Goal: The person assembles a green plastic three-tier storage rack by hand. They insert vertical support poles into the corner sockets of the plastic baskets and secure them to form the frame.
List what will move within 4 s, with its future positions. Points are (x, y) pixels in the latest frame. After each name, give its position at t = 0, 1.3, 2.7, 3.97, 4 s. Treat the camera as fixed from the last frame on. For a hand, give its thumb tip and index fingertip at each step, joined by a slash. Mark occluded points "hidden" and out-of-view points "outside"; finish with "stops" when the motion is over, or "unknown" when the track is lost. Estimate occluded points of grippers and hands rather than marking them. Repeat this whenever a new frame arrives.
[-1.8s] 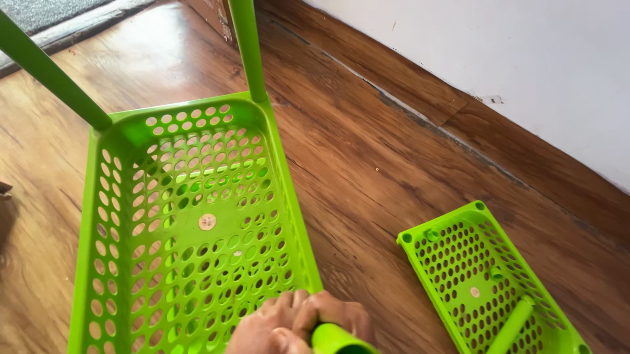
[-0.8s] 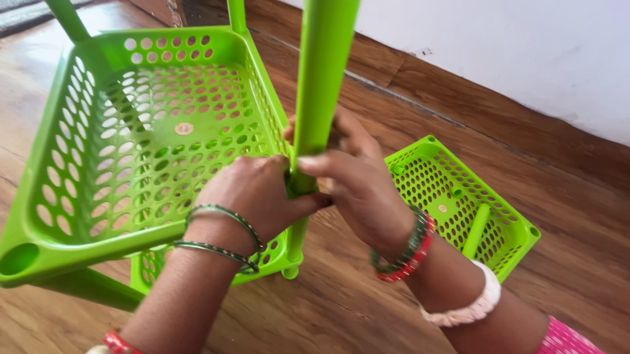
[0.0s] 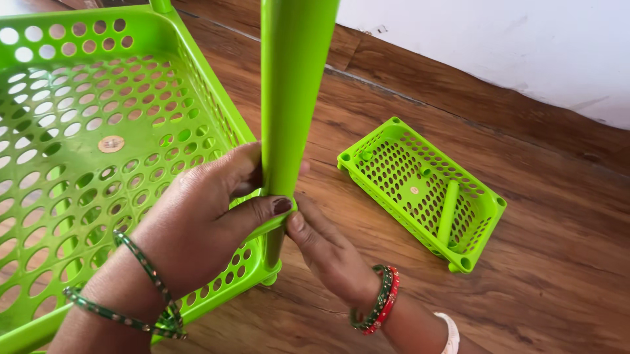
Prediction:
green plastic support pole: (292, 88) (266, 95) (263, 111) stops
partly assembled green basket rack: (108, 162) (134, 168) (142, 167) (124, 170) (123, 171)
left hand: (283, 205)/(284, 172) (288, 189)/(274, 170) (276, 199)/(281, 156) (290, 193)/(244, 162) (291, 193)/(243, 161)
right hand: (298, 219)/(276, 190) (268, 235)/(275, 199) (263, 238)/(261, 192) (258, 236)/(255, 200) (257, 237)/(255, 201)

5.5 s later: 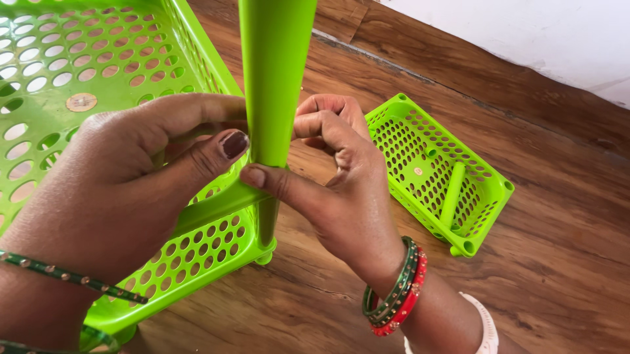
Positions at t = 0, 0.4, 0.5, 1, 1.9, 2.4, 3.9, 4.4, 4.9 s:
green plastic support pole: (275, 69) (269, 71) (268, 72) (264, 63) outside outside outside (239, 15) (244, 5)
partly assembled green basket rack: (84, 113) (78, 121) (77, 124) (35, 132) (78, 128) (93, 119) outside outside outside
left hand: (235, 145)/(250, 112) (242, 150)/(256, 111) (245, 150)/(260, 114) (242, 134)/(253, 106) (170, 206)/(155, 108) (158, 217)/(167, 112) (217, 189)/(196, 173) (258, 190)/(224, 138) (251, 180)/(225, 143)
right hand: (252, 180)/(275, 148) (264, 178)/(253, 144) (260, 181)/(245, 143) (235, 165)/(236, 116) (235, 120)/(246, 93) (243, 130)/(257, 92) (254, 175)/(248, 123) (225, 140)/(237, 77) (245, 90)/(224, 53)

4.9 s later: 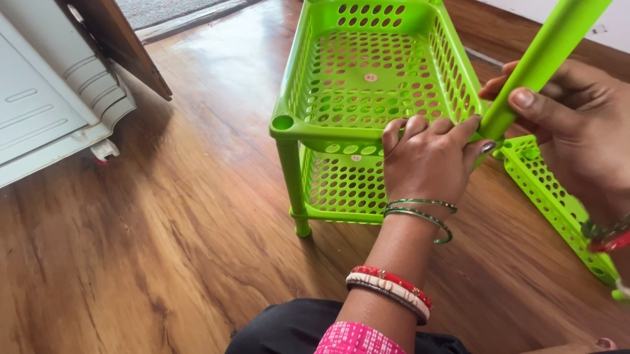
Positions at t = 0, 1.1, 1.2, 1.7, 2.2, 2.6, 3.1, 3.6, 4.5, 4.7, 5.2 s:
green plastic support pole: (539, 57) (565, 30) (574, 24) (581, 18) (581, 17) (583, 11) outside (595, 4) (598, 10) (590, 14) (581, 8)
left hand: (486, 145)/(475, 123) (490, 146)/(478, 121) (492, 147)/(479, 122) (493, 148)/(479, 124) (491, 149)/(477, 125) (493, 141)/(477, 129) (522, 122)/(513, 67) (506, 125)/(506, 98) (503, 125)/(503, 90) (507, 124)/(506, 87) (501, 118)/(499, 82)
right hand: (520, 95)/(510, 76) (535, 94)/(516, 68) (526, 104)/(521, 61) (518, 105)/(519, 84) (504, 105)/(534, 71) (515, 102)/(516, 80) (537, 45)/(545, 24) (522, 26)/(536, 65) (526, 36)/(530, 73) (522, 38)/(523, 67) (509, 58)/(509, 63)

